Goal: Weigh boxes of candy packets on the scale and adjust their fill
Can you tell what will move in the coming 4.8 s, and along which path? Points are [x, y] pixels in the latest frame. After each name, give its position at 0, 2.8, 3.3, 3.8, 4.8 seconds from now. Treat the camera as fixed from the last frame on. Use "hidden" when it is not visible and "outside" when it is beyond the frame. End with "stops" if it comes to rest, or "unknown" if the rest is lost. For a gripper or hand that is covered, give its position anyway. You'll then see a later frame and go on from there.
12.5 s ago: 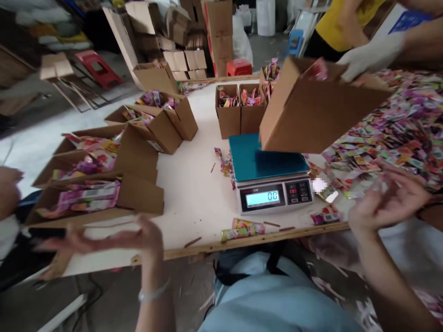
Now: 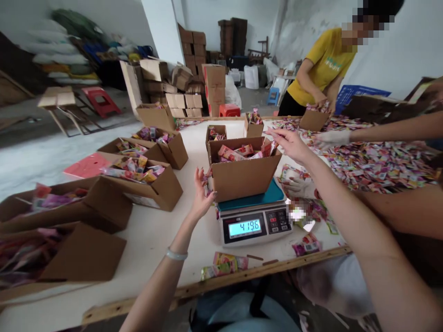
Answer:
pink candy packet: hidden hidden hidden [267, 138] [278, 136]

